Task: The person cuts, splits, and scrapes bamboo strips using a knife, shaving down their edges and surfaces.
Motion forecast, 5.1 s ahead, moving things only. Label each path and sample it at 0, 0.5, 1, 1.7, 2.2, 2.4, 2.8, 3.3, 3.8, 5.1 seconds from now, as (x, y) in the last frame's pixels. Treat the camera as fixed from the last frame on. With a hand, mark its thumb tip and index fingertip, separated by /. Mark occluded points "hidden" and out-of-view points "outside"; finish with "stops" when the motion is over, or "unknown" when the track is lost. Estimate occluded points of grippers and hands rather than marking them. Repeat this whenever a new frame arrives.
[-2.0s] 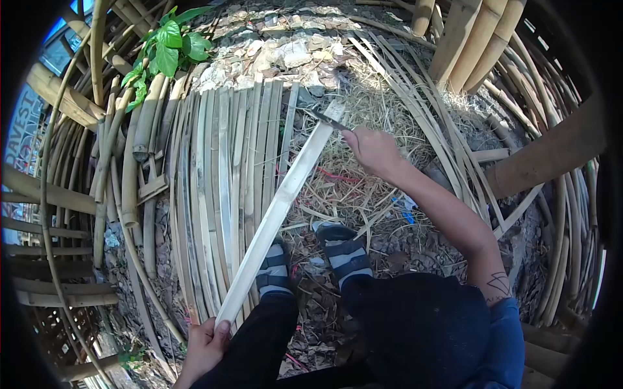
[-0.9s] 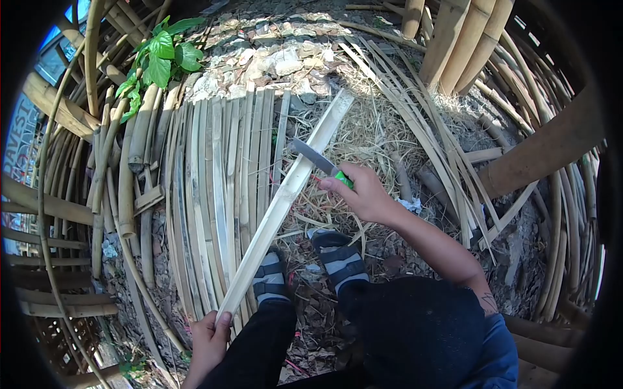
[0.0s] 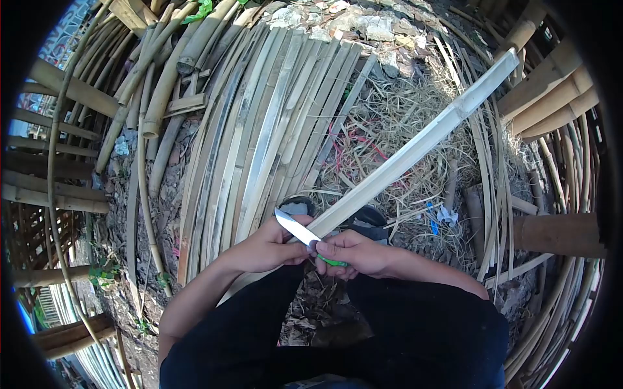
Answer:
pale split bamboo strip: (375, 183) (380, 194) (374, 185) (384, 200) (379, 191) (375, 188) (373, 184) (381, 186) (372, 188) (367, 187)
left hand: (312, 247)/(322, 238) (316, 251)/(326, 248) (319, 236)/(311, 257) (313, 253)/(321, 242) (311, 251)/(319, 252) (311, 243)/(314, 254) (316, 241)/(310, 259) (309, 246)/(313, 250) (310, 247)/(303, 264) (311, 243)/(303, 262)
right hand: (318, 242)/(324, 271) (322, 247)/(333, 273) (324, 240)/(332, 266) (322, 254)/(332, 275) (319, 252)/(329, 274) (318, 248)/(331, 273) (321, 246)/(331, 265) (322, 256)/(340, 281) (318, 250)/(331, 274) (315, 247)/(332, 270)

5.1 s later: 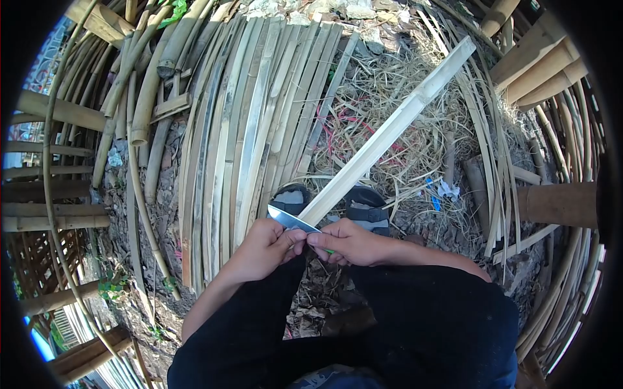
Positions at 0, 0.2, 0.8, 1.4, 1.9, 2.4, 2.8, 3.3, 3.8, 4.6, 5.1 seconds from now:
pale split bamboo strip: (357, 167) (357, 168) (355, 169) (354, 166) (368, 180) (352, 169) (349, 166) (362, 177) (365, 181) (329, 182) (351, 165)
green-handled knife: (308, 230) (308, 228) (311, 224) (315, 228) (305, 240) (310, 228) (312, 220) (300, 236) (307, 237) (368, 186) (301, 231)
left hand: (304, 232)/(298, 252) (306, 231)/(297, 251) (304, 224)/(296, 250) (296, 217)/(294, 249) (298, 234)/(306, 243) (301, 227)/(302, 246) (302, 217)/(300, 243) (301, 240)/(306, 239) (299, 247)/(303, 248) (275, 252)/(282, 256) (290, 236)/(293, 243)
right hand: (309, 236)/(329, 258) (311, 234)/(332, 257) (314, 234)/(331, 255) (317, 234)/(336, 256) (310, 244)/(334, 265) (311, 231)/(332, 255) (315, 223)/(334, 250) (302, 235)/(325, 262) (312, 239)/(333, 261) (368, 193)/(373, 225) (303, 235)/(328, 257)

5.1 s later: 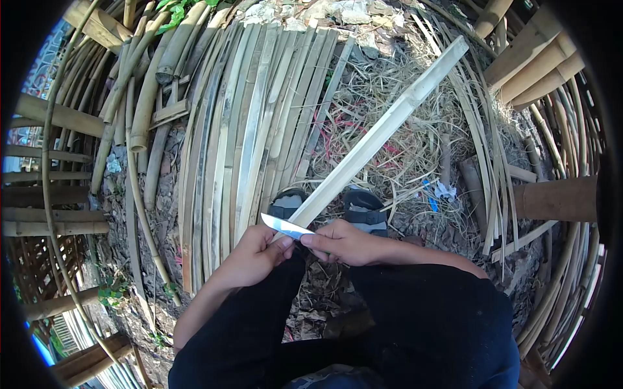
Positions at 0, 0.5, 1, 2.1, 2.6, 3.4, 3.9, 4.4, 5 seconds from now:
pale split bamboo strip: (349, 168) (330, 192) (358, 187) (360, 197) (321, 197) (367, 198) (339, 188) (343, 163) (348, 179)
green-handled knife: (302, 233) (336, 217) (314, 241) (317, 243) (367, 197) (307, 257) (357, 197) (298, 236) (334, 210)
left hand: (291, 238)/(294, 245) (265, 265)/(271, 269) (283, 253)/(288, 258) (286, 261)/(290, 264) (244, 276)/(249, 280) (297, 265)/(298, 267) (270, 262)/(269, 274) (293, 216)/(296, 237) (293, 229)/(293, 257)
right hand: (304, 237)/(329, 259) (340, 220)/(359, 247) (317, 241)/(341, 263) (323, 244)/(345, 264) (365, 203)/(377, 234) (315, 260)/(337, 275) (355, 206)/(363, 237) (303, 244)/(326, 264) (333, 223)/(350, 247)

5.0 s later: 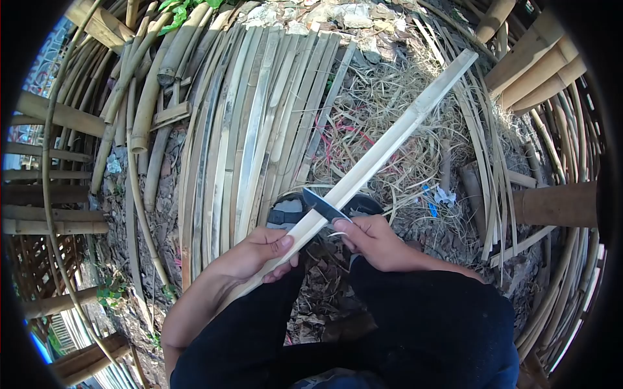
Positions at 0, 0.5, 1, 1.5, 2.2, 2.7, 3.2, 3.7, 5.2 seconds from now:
pale split bamboo strip: (349, 186) (353, 188) (348, 207) (339, 202) (365, 186) (351, 199) (361, 209) (337, 205) (366, 205)
green-handled knife: (335, 216) (308, 247) (326, 244) (364, 200) (316, 241) (323, 235) (315, 253) (383, 180) (327, 240)
left hand: (294, 235)/(293, 262) (293, 247)/(296, 258) (291, 257)/(280, 271) (259, 268)/(247, 283) (300, 260)/(287, 261) (304, 257)/(290, 264) (311, 262)/(312, 260) (265, 277)/(253, 290) (303, 252)/(297, 247)
right hand: (333, 229)/(350, 253) (312, 250)/(337, 269) (330, 248)/(352, 266) (366, 206)/(377, 238) (321, 244)/(343, 264) (324, 237)/(347, 263) (322, 254)/(342, 270) (381, 187)/(381, 225) (334, 241)/(340, 261)

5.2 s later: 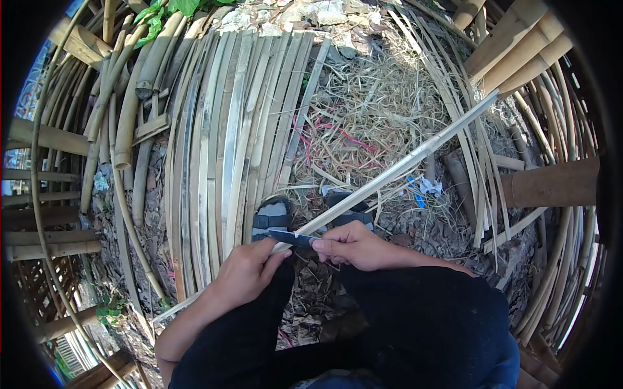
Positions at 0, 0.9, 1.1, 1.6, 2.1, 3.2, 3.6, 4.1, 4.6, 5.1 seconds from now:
pale split bamboo strip: (346, 203) (316, 195) (322, 202) (308, 202) (324, 212) (322, 192) (307, 182) (320, 180) (314, 186) (311, 188)
green-handled knife: (309, 242) (295, 235) (294, 233) (312, 208) (310, 231) (297, 240) (346, 168) (313, 212) (340, 182) (347, 168)
left hand: (285, 256)/(279, 251) (268, 252)/(261, 252) (274, 241)/(271, 237) (267, 243)/(261, 242) (276, 247)/(275, 241) (269, 244)/(259, 250) (261, 256)/(253, 267) (266, 255)/(256, 267) (264, 259)/(251, 273) (262, 259)/(251, 273)
right hand: (316, 243)/(324, 262) (299, 231)/(312, 257) (296, 234)/(311, 260) (318, 209)/(327, 240) (313, 231)/(329, 255) (300, 242)/(324, 263) (347, 174)/(357, 206) (317, 212)/(341, 236) (344, 185)/(360, 207) (353, 168)/(364, 197)

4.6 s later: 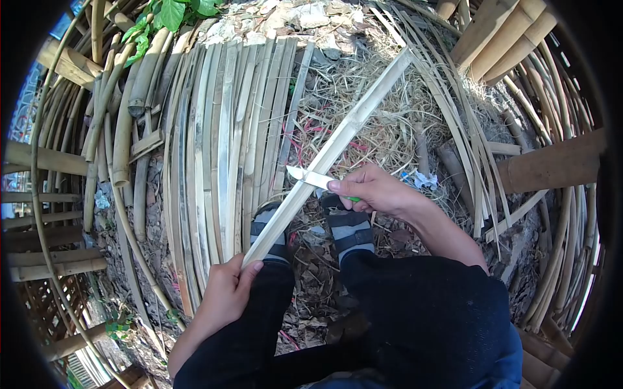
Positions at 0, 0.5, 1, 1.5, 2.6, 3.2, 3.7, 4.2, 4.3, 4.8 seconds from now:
pale split bamboo strip: (303, 189) (301, 191) (303, 189) (301, 177) (289, 181) (295, 188) (298, 193) (288, 183) (290, 185) (283, 180)
green-handled knife: (327, 183) (333, 168) (342, 163) (324, 166) (311, 176) (330, 159) (351, 154) (322, 164) (304, 187) (344, 123)
left hand: (259, 263)/(248, 278) (257, 264)/(249, 278) (255, 266)/(248, 278) (257, 262)/(254, 273) (247, 264)/(243, 276) (246, 266)/(241, 280) (248, 272)/(243, 286) (246, 265)/(243, 278) stops
right hand: (331, 186)/(349, 206) (338, 168)/(353, 196) (344, 167)/(352, 189) (329, 177)/(349, 175) (317, 182)/(338, 182) (333, 170)/(359, 163) (353, 162)/(375, 156) (328, 173)/(343, 182) (314, 197)/(334, 190) (353, 142)/(366, 149)

